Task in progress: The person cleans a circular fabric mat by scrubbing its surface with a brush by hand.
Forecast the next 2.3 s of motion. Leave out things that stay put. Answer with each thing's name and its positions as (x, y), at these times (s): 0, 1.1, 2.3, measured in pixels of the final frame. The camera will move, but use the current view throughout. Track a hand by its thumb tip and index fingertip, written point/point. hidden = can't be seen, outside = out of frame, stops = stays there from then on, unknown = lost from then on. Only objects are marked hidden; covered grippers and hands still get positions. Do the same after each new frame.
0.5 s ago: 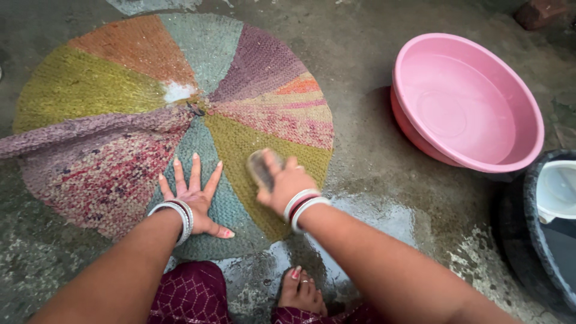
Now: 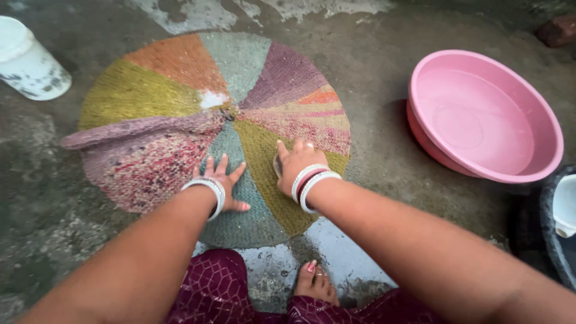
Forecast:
oval scrub brush: (282, 167) (259, 219) hidden
left hand: (250, 212)/(245, 162) outside outside
right hand: (283, 181)/(282, 140) (153, 167)/(123, 107) outside

